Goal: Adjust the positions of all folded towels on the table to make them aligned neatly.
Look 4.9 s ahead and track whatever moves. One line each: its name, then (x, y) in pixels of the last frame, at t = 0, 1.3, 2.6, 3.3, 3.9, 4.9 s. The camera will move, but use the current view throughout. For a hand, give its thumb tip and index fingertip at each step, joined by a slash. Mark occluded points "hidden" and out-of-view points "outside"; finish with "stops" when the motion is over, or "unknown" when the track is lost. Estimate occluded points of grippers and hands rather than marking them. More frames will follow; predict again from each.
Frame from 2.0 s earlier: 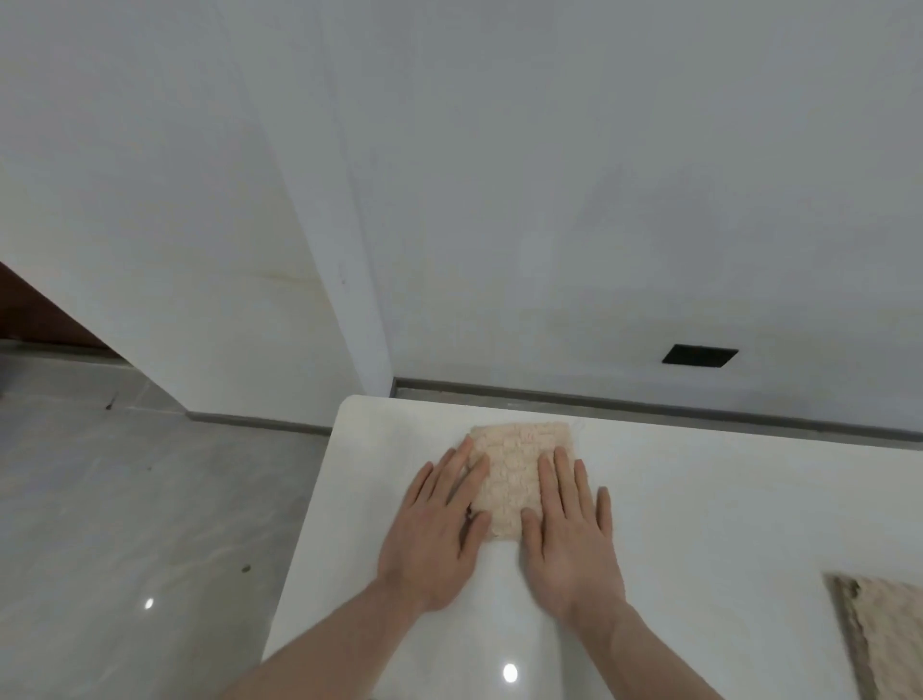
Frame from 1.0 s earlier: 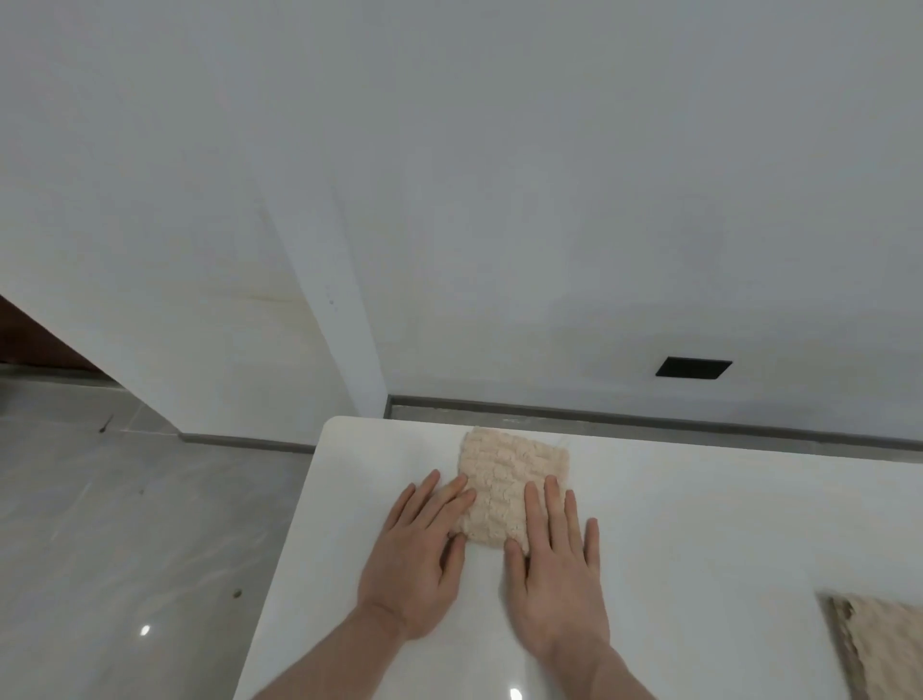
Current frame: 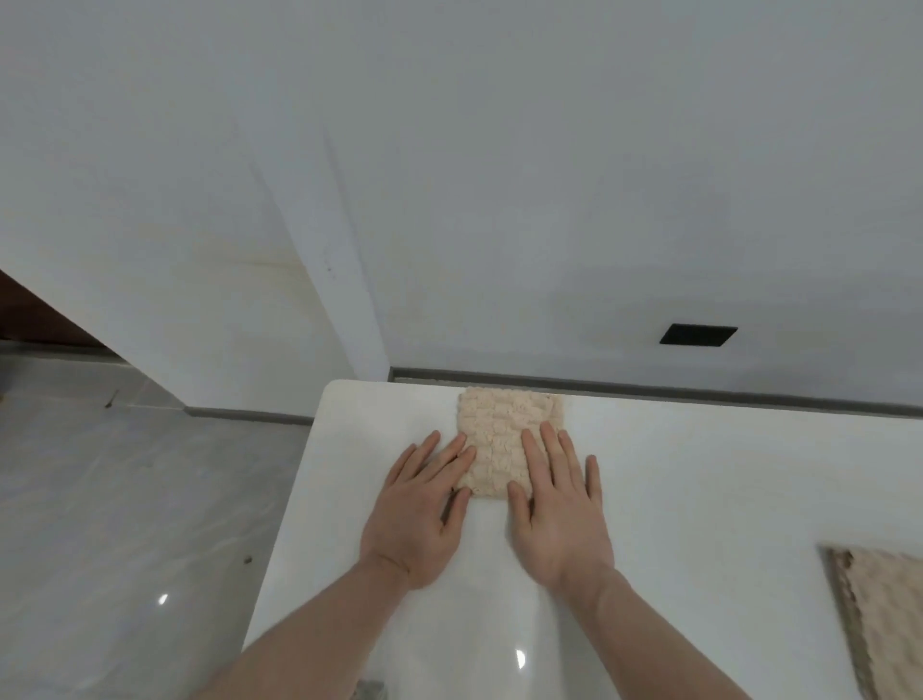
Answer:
beige folded towel: (888, 628) (888, 628) (888, 628) (888, 628) (899, 609) (830, 503)
left hand: (463, 485)/(471, 444) outside outside outside outside/(887, 614) (837, 562)/(792, 497)

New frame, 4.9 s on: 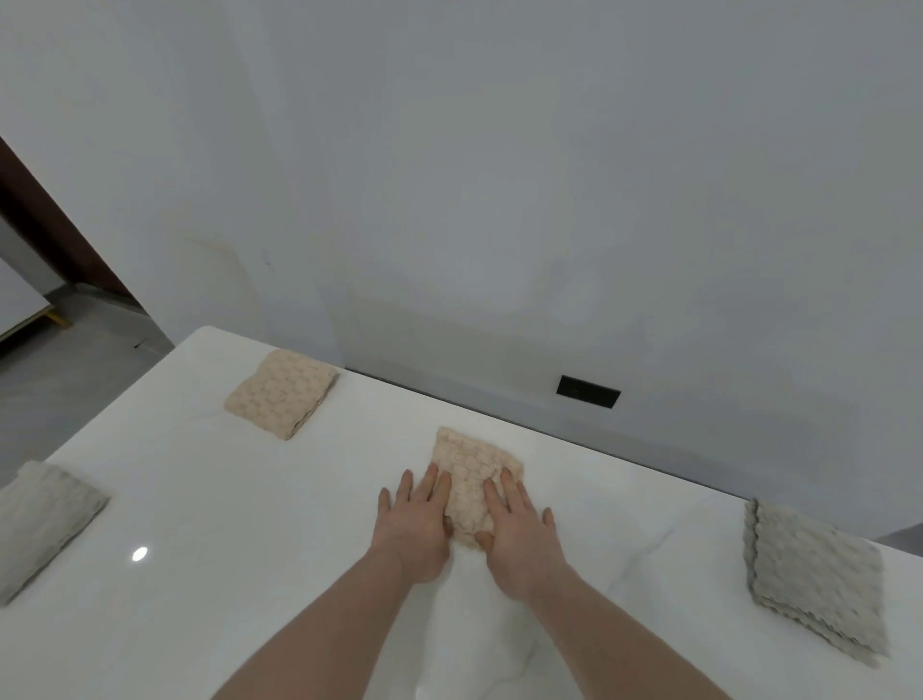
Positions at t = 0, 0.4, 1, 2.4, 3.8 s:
left hand: (445, 518)/(444, 469) (446, 513)/(439, 469) (453, 493)/(450, 450) (623, 635)/(622, 554) outside
right hand: (480, 529)/(490, 476) (490, 524)/(501, 469) (487, 503)/(509, 454) outside/(796, 632) outside/(881, 639)

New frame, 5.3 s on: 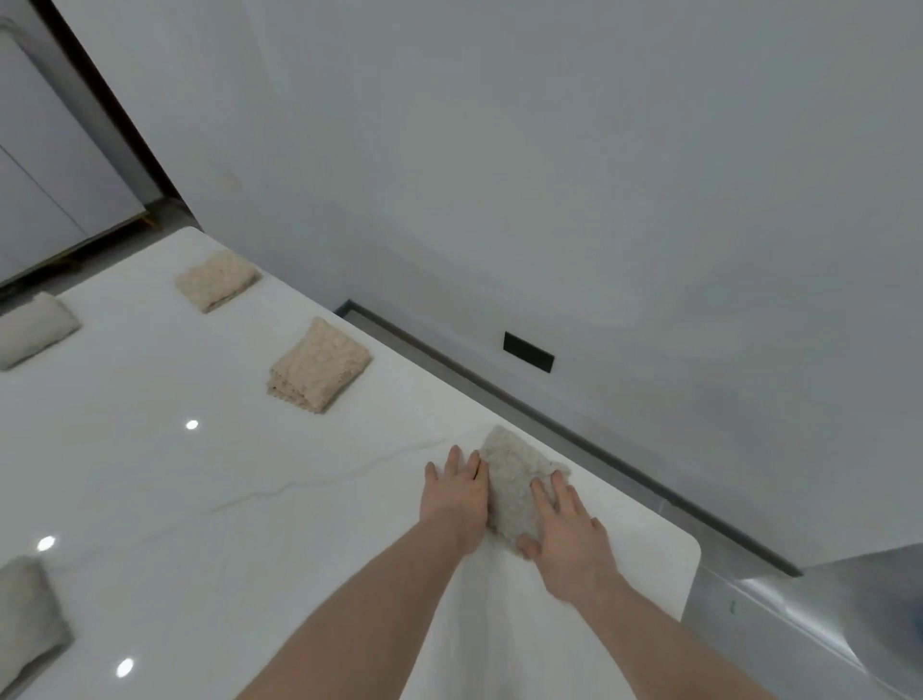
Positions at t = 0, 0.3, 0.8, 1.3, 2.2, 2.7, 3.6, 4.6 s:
gray folded towel: (519, 483) (513, 488) (506, 492) (509, 490) (510, 520) stops
gray folded towel: (25, 623) (25, 623) (25, 623) (25, 623) (25, 623) (25, 623) (11, 636) (25, 646)
left hand: (467, 507)/(480, 449) (451, 517)/(469, 460) (463, 522)/(483, 464) (460, 521)/(476, 464) (389, 601)/(416, 520) outside outside/(20, 662) outside
right hand: (522, 529)/(539, 473) (511, 532)/(528, 480) (489, 540)/(522, 483) (489, 532)/(520, 484) (529, 689)/(556, 623) outside outside outside

